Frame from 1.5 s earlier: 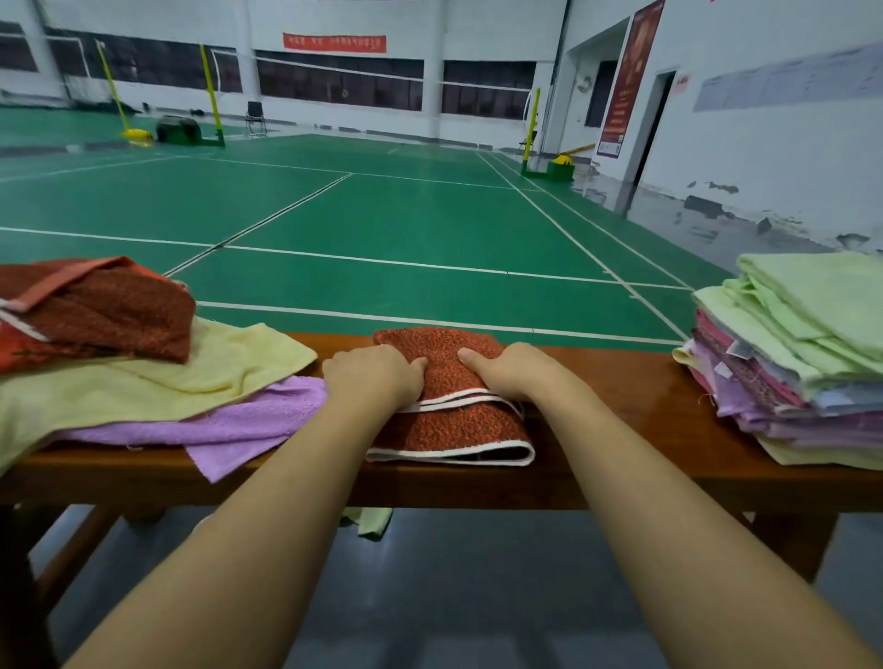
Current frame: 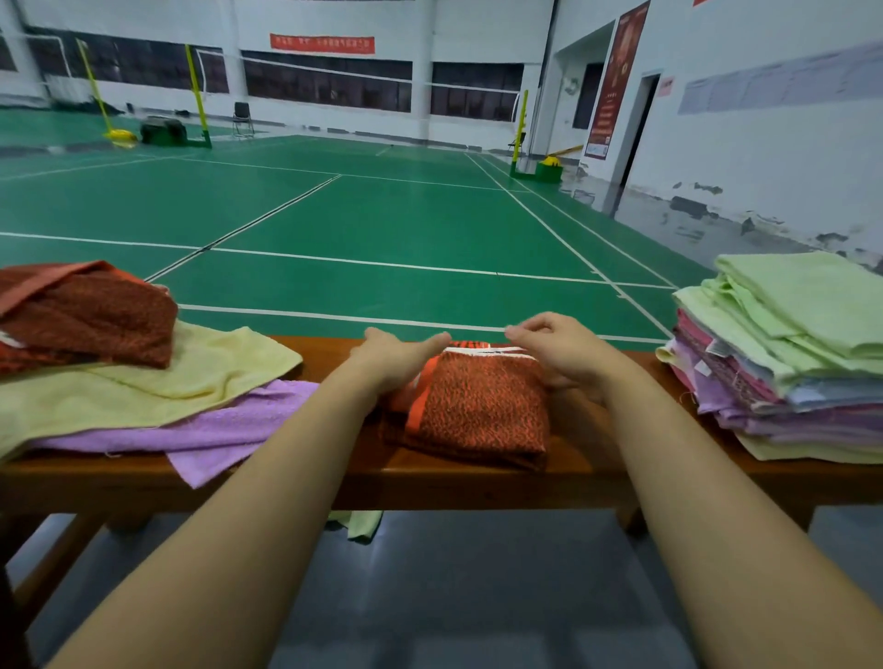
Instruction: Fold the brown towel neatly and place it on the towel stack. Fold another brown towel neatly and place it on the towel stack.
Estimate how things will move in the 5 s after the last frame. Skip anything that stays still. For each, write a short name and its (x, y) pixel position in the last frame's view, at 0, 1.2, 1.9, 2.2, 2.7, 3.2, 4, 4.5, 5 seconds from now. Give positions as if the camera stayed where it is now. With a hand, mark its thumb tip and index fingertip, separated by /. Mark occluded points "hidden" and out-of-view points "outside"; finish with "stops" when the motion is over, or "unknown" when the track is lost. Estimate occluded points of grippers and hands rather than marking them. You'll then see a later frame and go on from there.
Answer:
brown towel with orange trim: (472, 403) outside outside (834, 291) stops
brown towel with orange trim: (80, 317) (80, 317) (80, 317) (80, 317) (80, 317) (3, 313) (184, 358) (358, 379) (416, 394)
left hand: (453, 331)/(369, 338) (811, 258)/(720, 225) (832, 277)/(792, 254) (752, 246)/(708, 226) (374, 330)/(356, 309) (81, 285)/(21, 271) (443, 362)/(423, 377) (335, 328)/(328, 327) (401, 394)/(379, 395)
right hand: (502, 325)/(509, 342) (882, 244)/outside (843, 260)/(820, 267) (797, 216)/(783, 205) (396, 326)/(398, 318) (210, 331)/(220, 326) (358, 331)/(366, 349) (577, 341)/(585, 360) (524, 367)/(527, 355)

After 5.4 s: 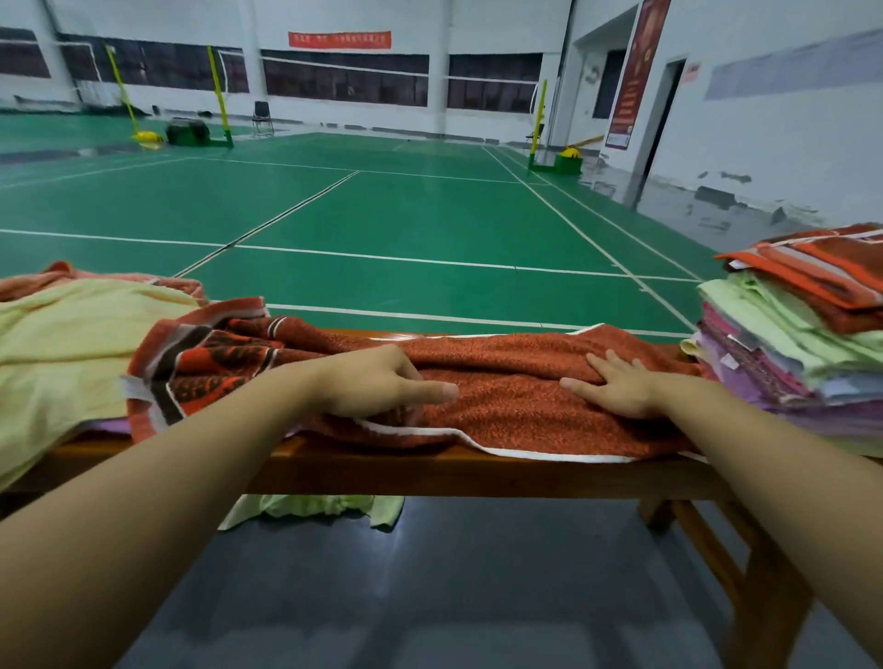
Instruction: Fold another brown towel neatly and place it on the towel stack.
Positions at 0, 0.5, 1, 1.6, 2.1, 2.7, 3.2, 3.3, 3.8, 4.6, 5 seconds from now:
brown towel with orange trim: (441, 386) (442, 386) (432, 389) (434, 402) (426, 405) (414, 398) (376, 394) (376, 396) (444, 410) (391, 407) (333, 422)
left hand: (458, 387)/(400, 419) (444, 350)/(419, 336) (495, 402)/(488, 362) (587, 428)/(571, 403) (751, 434)/(689, 417) (658, 392)/(654, 405) (603, 336)/(596, 367) (584, 335)/(592, 373) (688, 322)/(745, 361) (320, 333)/(335, 364) (218, 368)/(168, 416)
right hand: (561, 378)/(587, 354) (570, 345)/(580, 340) (576, 349)/(586, 336) (623, 350)/(639, 340) (647, 343)/(666, 368) (636, 317)/(648, 330) (607, 286)/(608, 281) (604, 282)/(609, 278) (695, 238)/(737, 225) (358, 260)/(390, 240) (307, 274)/(310, 280)

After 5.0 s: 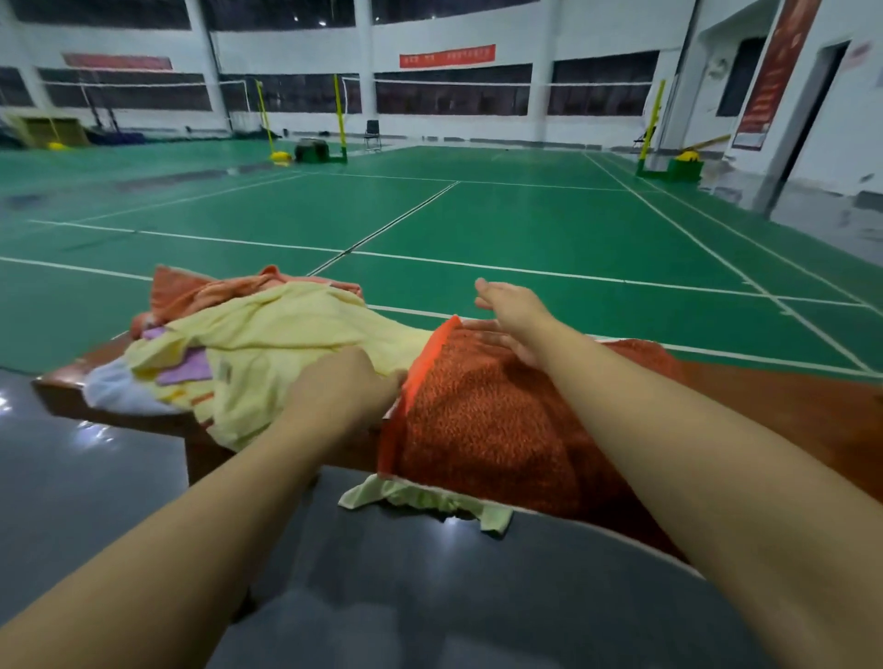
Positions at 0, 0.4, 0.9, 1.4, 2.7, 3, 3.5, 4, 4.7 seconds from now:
brown towel with orange trim: (517, 428) (550, 427) (549, 425) (566, 358) (614, 403) (660, 403) (728, 402) (637, 403) (660, 396)
left hand: (404, 366)/(362, 404) (449, 348)/(403, 361) (453, 338)/(434, 349) (431, 268)/(434, 262) (590, 377)/(570, 365) (641, 389)/(620, 366) (665, 357)/(646, 338) (542, 333)/(539, 352) (609, 371)/(576, 392)
right hand: (475, 285)/(472, 290) (639, 371)/(663, 385) (673, 400)/(705, 409) (717, 290)/(712, 287) (723, 408)/(706, 385) (779, 387)/(766, 363) (821, 317)/(815, 292) (587, 320)/(583, 318) (676, 390)/(700, 394)

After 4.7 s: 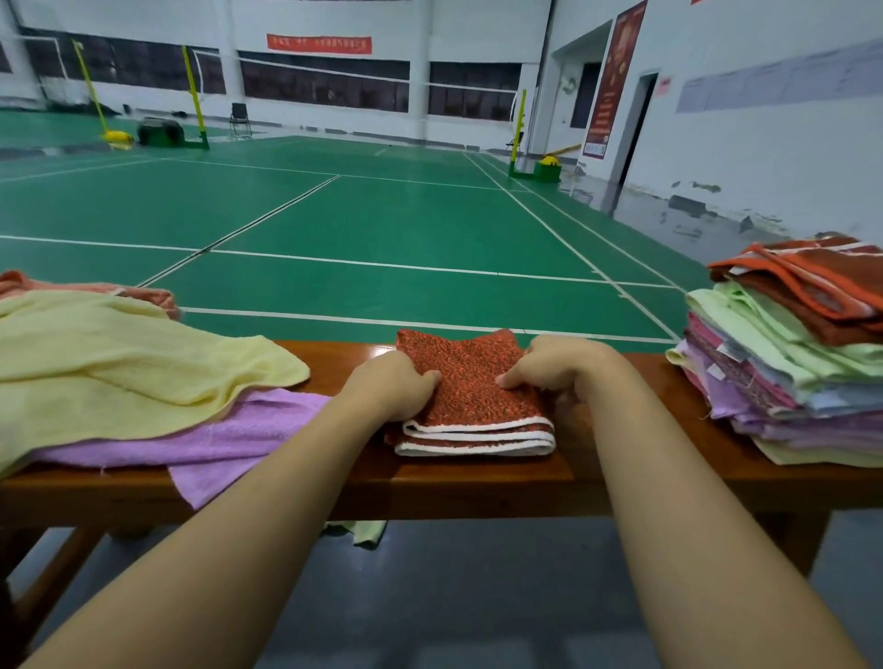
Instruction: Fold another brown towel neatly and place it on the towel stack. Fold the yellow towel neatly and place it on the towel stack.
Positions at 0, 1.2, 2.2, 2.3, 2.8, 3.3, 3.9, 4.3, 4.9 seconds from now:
brown towel with orange trim: (472, 390) (647, 395) stops
yellow towel: (124, 366) (124, 366) (124, 366) outside (84, 354) (398, 407) (395, 415) (385, 404) (399, 397)
left hand: (438, 368)/(409, 393) (571, 375)/(555, 352) (176, 344)/(143, 312) (151, 349)/(132, 338) (342, 291)/(348, 304) (364, 355)/(352, 349) (356, 377)/(327, 356) (413, 531)/(433, 479) (386, 306)/(390, 341)
right hand: (495, 381)/(519, 382) (572, 354)/(595, 352) (273, 362)/(282, 360) (270, 362)/(272, 368) (359, 278)/(314, 318) (492, 324)/(517, 333) (439, 354)/(439, 355) (439, 392)/(435, 392) (425, 403)/(418, 367)

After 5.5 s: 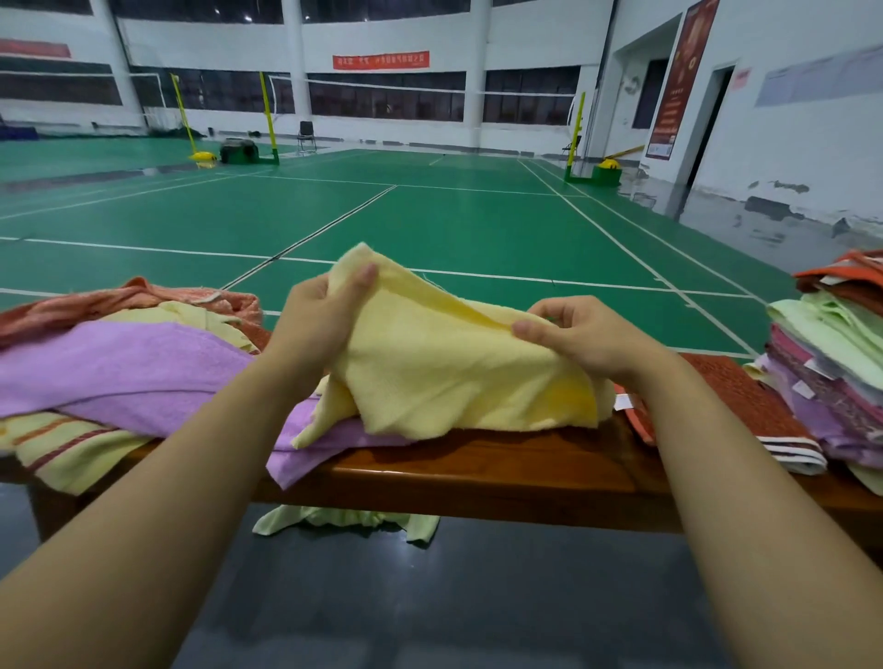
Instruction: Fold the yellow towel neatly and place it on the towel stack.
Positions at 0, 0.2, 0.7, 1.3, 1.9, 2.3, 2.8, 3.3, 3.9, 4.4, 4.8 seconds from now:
yellow towel: (448, 366) (428, 367) (376, 388) (372, 372) (371, 391) (388, 376) (449, 305) (446, 237) (399, 276) (417, 277) (492, 268)
left hand: (375, 263)/(376, 298) (336, 250)/(342, 288) (192, 292)/(179, 328) (224, 288)/(203, 323) (229, 282)/(219, 299) (238, 278)/(228, 291) (293, 206)/(312, 234) (237, 46)/(267, 77) (162, 107)/(176, 132) (187, 157)/(194, 186) (229, 183)/(244, 199)
right hand: (510, 320)/(516, 342) (521, 323)/(528, 357) (517, 411)/(518, 402) (532, 354)/(524, 358) (508, 410)/(531, 398) (540, 344)/(544, 351) (640, 231)/(618, 264) (615, 236)/(633, 273) (592, 300)/(583, 318) (603, 246)/(643, 284) (694, 215)/(724, 264)

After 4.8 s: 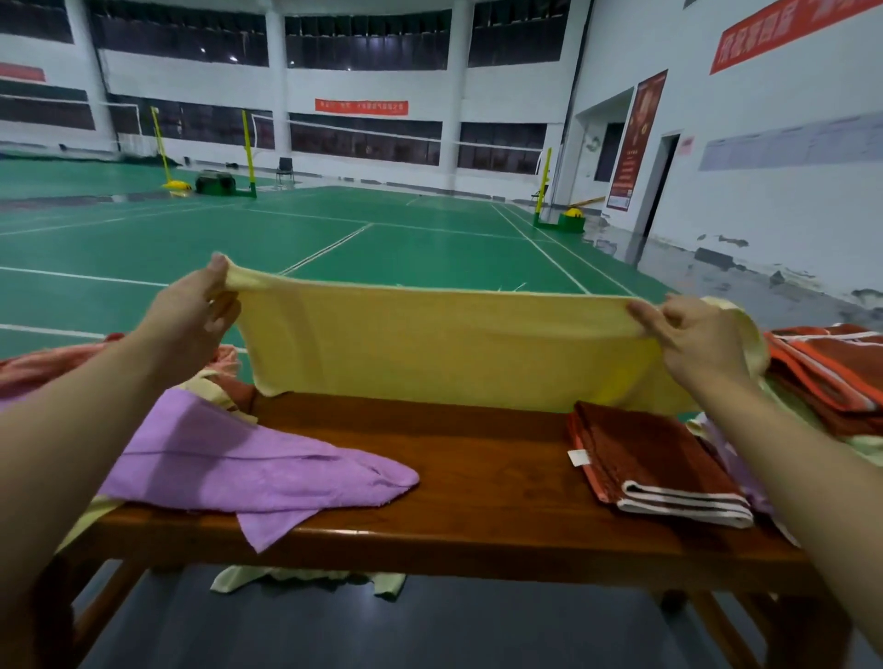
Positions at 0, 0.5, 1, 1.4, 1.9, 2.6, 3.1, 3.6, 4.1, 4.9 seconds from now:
yellow towel: (462, 345) (441, 436) (442, 483) (392, 478) (405, 487) (390, 481) (404, 481) (273, 488) (333, 481) (348, 468)
left hand: (221, 257)/(234, 269) (164, 371)/(196, 372) (376, 409)/(342, 438) (717, 482)/(708, 487) (686, 485)/(694, 487) (665, 443)/(673, 453) (431, 381)/(458, 390) (162, 466)/(167, 480) (227, 400)/(202, 395) (241, 350)/(232, 336)
right hand: (634, 302)/(660, 343) (654, 484)/(660, 502) (677, 429)/(679, 462) (657, 394)/(666, 408) (653, 391)/(655, 399) (625, 371)/(617, 361) (472, 323)/(482, 316) (225, 338)/(235, 337) (405, 388)/(412, 394) (468, 392)/(483, 397)

